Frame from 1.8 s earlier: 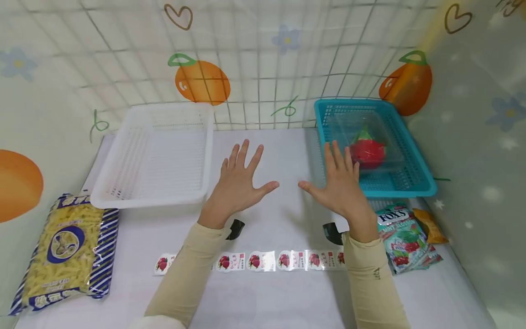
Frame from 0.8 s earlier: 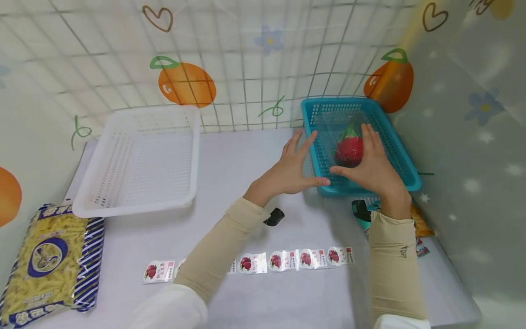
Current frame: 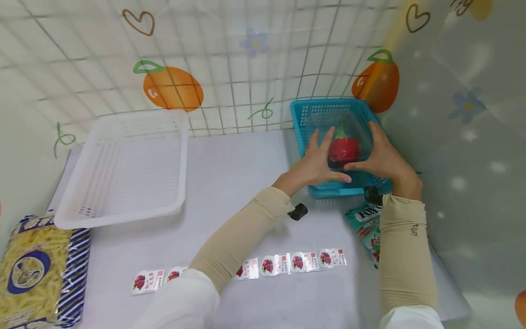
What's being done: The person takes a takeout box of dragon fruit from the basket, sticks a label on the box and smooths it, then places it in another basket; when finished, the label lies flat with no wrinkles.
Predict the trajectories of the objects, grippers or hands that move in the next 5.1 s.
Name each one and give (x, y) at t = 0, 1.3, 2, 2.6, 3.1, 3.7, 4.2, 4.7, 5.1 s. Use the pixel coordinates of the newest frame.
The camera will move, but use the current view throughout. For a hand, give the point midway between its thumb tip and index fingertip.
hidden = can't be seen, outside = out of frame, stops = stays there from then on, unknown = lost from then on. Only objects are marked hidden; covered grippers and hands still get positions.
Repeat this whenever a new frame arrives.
clear takeout box of dragon fruit: (338, 140) (340, 139) (339, 139) (338, 139) (338, 138) (339, 138) (340, 135) (344, 132) (344, 130)
left hand: (339, 152) (339, 149) (337, 150) (334, 149) (333, 148) (334, 148) (336, 145) stops

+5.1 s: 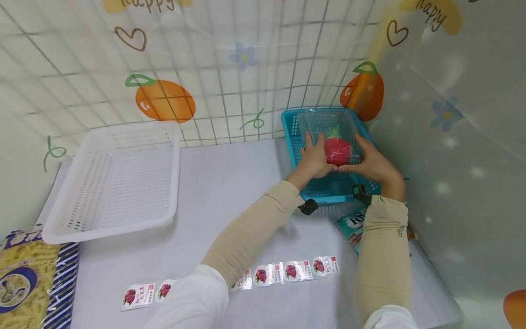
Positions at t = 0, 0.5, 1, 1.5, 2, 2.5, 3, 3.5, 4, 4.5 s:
clear takeout box of dragon fruit: (331, 138) (330, 137) (327, 136) (317, 135) (306, 137) (288, 140) (272, 142) (259, 149) (247, 154) (243, 156)
left hand: (327, 149) (325, 147) (321, 144) (310, 144) (298, 147) (280, 152) (264, 157) (249, 164) (239, 170) (235, 173)
right hand: (344, 149) (342, 148) (338, 146) (328, 146) (318, 147) (301, 151) (286, 155) (271, 160) (261, 166) (255, 168)

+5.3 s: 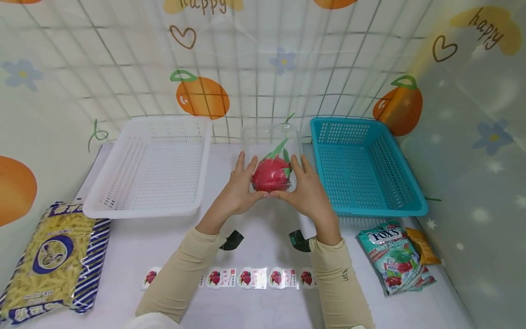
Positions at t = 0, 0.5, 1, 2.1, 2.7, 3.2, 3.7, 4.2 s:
clear takeout box of dragon fruit: (271, 162) (268, 165) (267, 167) (265, 170) (265, 172) stops
right hand: (280, 174) (277, 176) (276, 178) (273, 180) (273, 181) (272, 182) (272, 182) (287, 193)

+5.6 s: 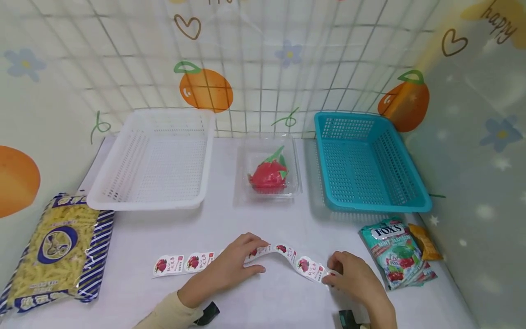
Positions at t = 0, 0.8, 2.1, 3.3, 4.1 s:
strip of dragon fruit labels: (258, 250) (263, 244) (256, 258) (263, 264) (263, 264)
dragon fruit label sticker: (331, 275) (309, 263) (279, 222) (287, 197) (277, 166)
left hand: (265, 257) (275, 242) (275, 208) (281, 225) (270, 181)
right hand: (324, 274) (304, 248) (279, 210) (291, 183) (277, 152)

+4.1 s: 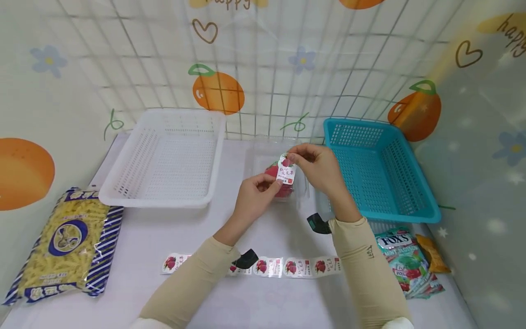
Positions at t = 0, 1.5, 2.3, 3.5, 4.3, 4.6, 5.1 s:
dragon fruit label sticker: (286, 169) (280, 158) stops
left hand: (279, 184) (273, 170) (271, 172) (271, 171) (270, 172) (267, 162) (256, 163)
right hand: (287, 155) (277, 148) (276, 150) (276, 152) (279, 159) (291, 154) (301, 162)

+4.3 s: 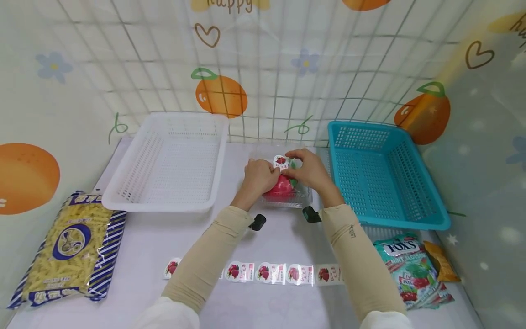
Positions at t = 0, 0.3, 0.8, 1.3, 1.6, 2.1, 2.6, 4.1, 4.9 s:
clear takeout box of dragon fruit: (280, 177) (280, 177) (280, 177) (280, 176) (280, 176) (280, 175) (280, 174) (281, 164) (268, 161)
dragon fruit label sticker: (281, 164) (282, 164) (282, 165) (282, 165) (282, 165) (282, 165) (282, 164) (282, 152) (270, 148)
left hand: (273, 175) (270, 166) (259, 167) (263, 178) (263, 181) (264, 180) (263, 178) (260, 167) (247, 163)
right hand: (282, 163) (294, 157) (304, 166) (300, 172) (300, 172) (300, 172) (300, 171) (303, 163) (292, 160)

